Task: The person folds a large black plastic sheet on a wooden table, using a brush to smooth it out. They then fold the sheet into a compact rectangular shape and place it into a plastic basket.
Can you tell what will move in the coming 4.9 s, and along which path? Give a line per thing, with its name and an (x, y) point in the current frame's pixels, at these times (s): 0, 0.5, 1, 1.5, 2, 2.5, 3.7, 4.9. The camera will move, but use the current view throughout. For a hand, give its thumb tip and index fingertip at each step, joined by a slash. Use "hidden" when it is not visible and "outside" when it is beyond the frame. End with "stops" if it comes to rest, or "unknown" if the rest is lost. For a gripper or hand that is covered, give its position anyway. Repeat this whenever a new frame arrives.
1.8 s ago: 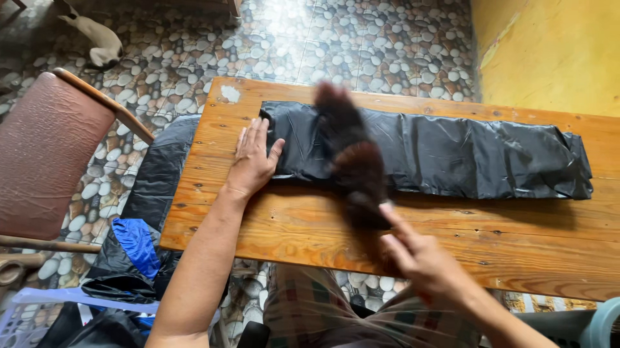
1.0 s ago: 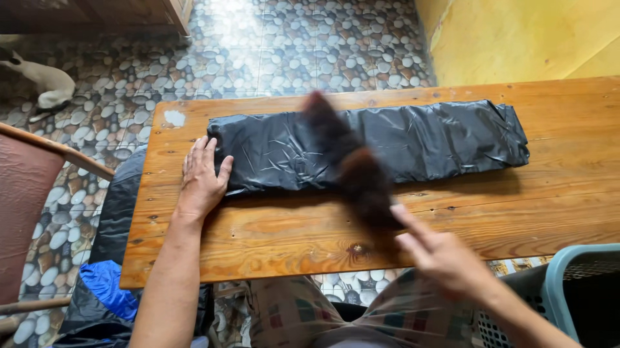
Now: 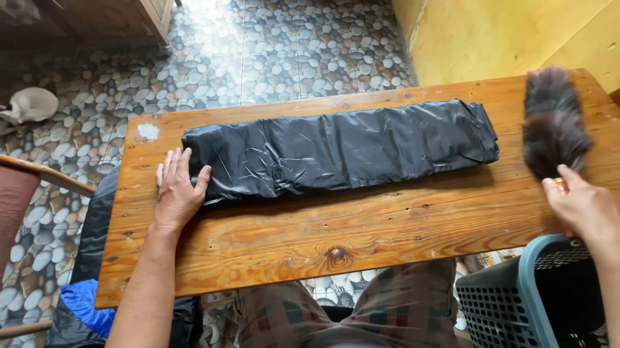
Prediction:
black plastic sheet: (341, 151) (343, 152) (360, 161) (369, 128) (347, 167) (355, 145) (352, 165) (332, 161)
feather duster with orange handle: (556, 140) (573, 137) (573, 137) (573, 137) (573, 137) (573, 137) (544, 218) (349, 231)
left hand: (208, 170)/(189, 150) (210, 141)/(175, 139) (213, 143)/(196, 135) (191, 164)/(186, 165) (256, 199)/(246, 148) (250, 168)/(244, 164) (282, 256)/(266, 220) (256, 236)/(253, 223)
right hand: (547, 184)/(561, 169) (489, 130)/(520, 119) (483, 138)/(489, 128) (518, 135)/(529, 121) (425, 186)/(425, 134) (444, 157)/(458, 142) (541, 180)/(526, 203) (409, 317)/(412, 284)

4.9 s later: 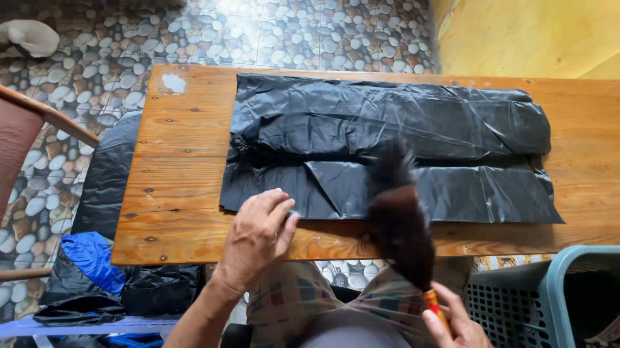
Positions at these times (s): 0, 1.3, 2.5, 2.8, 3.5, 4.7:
black plastic sheet: (387, 145) (389, 156) (395, 158) (388, 158) (387, 157) (403, 159)
feather duster with orange handle: (402, 222) (334, 237) (450, 199) (419, 204) (497, 199) (528, 195)
left hand: (296, 214)/(293, 200) (309, 224)/(299, 187) (284, 171)/(275, 157) (283, 117)/(267, 89) (336, 119)/(322, 92) (335, 234)/(332, 206)
right hand: (430, 313)/(435, 280) (407, 313)/(408, 274) (456, 292)/(464, 270) (440, 292)/(444, 268) (470, 287)/(470, 269) (511, 287)/(504, 264)

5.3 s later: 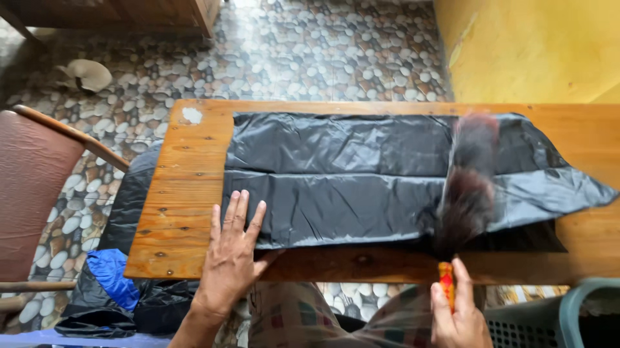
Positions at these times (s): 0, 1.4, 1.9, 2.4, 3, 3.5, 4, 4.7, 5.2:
feather duster with orange handle: (466, 200) hidden (618, 172) hidden hidden hidden (581, 251) (346, 189) (387, 194)
left hand: (278, 256)/(264, 203) (254, 248)/(260, 201) (232, 236)/(249, 200) (231, 152)/(226, 157) (307, 164)/(300, 146) (263, 192)/(262, 189) (285, 251)/(272, 201) (268, 222)/(264, 189) (258, 209)/(266, 187)

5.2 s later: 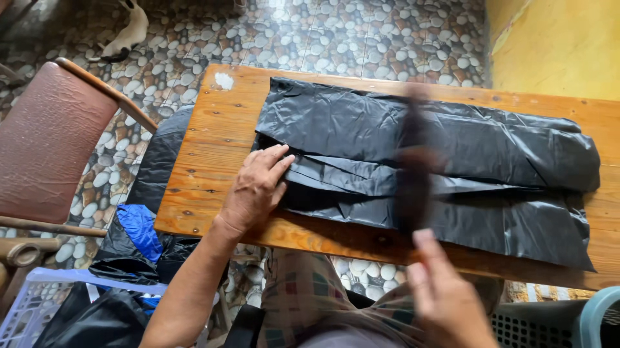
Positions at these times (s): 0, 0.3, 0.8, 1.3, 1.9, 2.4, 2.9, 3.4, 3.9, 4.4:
black plastic sheet: (428, 170) (428, 170) (428, 170) (422, 168) (415, 166) (417, 162) (422, 155) (435, 150) (440, 155) (429, 159)
feather duster with orange handle: (415, 176) (452, 159) (347, 189) (356, 179) (580, 180) (594, 182) (597, 182) (523, 234) (429, 209) (531, 215)
left hand: (283, 178)/(292, 157) (291, 149)/(292, 142) (286, 124)/(281, 123) (280, 125)/(280, 124) (342, 167)/(359, 139) (355, 157)/(369, 129) (374, 121)/(372, 126) (397, 75)/(380, 76) (403, 84)/(385, 86) (394, 108)/(377, 109)
right hand: (413, 273)/(419, 234) (449, 262)/(458, 225) (393, 289)/(392, 246) (391, 285)/(390, 243) (537, 259)/(558, 239) (534, 256)/(549, 233) (537, 269)/(547, 244) (513, 307)/(520, 280) (435, 286)/(431, 254) (505, 279)/(498, 262)

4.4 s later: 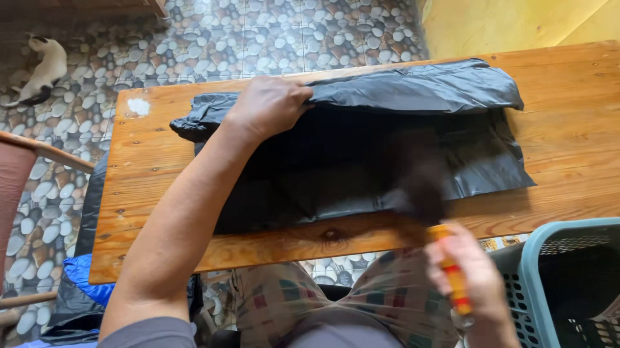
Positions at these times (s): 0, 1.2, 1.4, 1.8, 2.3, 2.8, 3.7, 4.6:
feather duster with orange handle: (424, 193) (357, 136) (249, 173) (492, 84) (522, 84) stops
left hand: (311, 101)/(297, 106) (229, 148)/(216, 126) (222, 152)/(219, 135) (230, 148)/(215, 125) (259, 232)/(262, 192) (206, 211)/(226, 195) (207, 156)/(194, 166) (286, 160)/(265, 124)
right hand: (446, 246)/(439, 231) (428, 214)/(447, 187) (322, 260)/(315, 221) (515, 153)/(524, 131) unknown

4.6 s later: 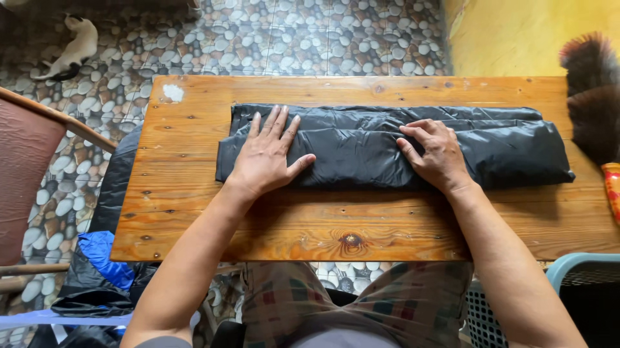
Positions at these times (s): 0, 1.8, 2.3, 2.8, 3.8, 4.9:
black plastic sheet: (392, 147) (415, 140) stops
feather duster with orange handle: (597, 116) hidden (339, 174) (392, 156) (602, 82) hidden
left hand: (315, 158)/(297, 122) (278, 133)/(279, 113) (272, 137)/(274, 130) (276, 133)/(277, 111) stops

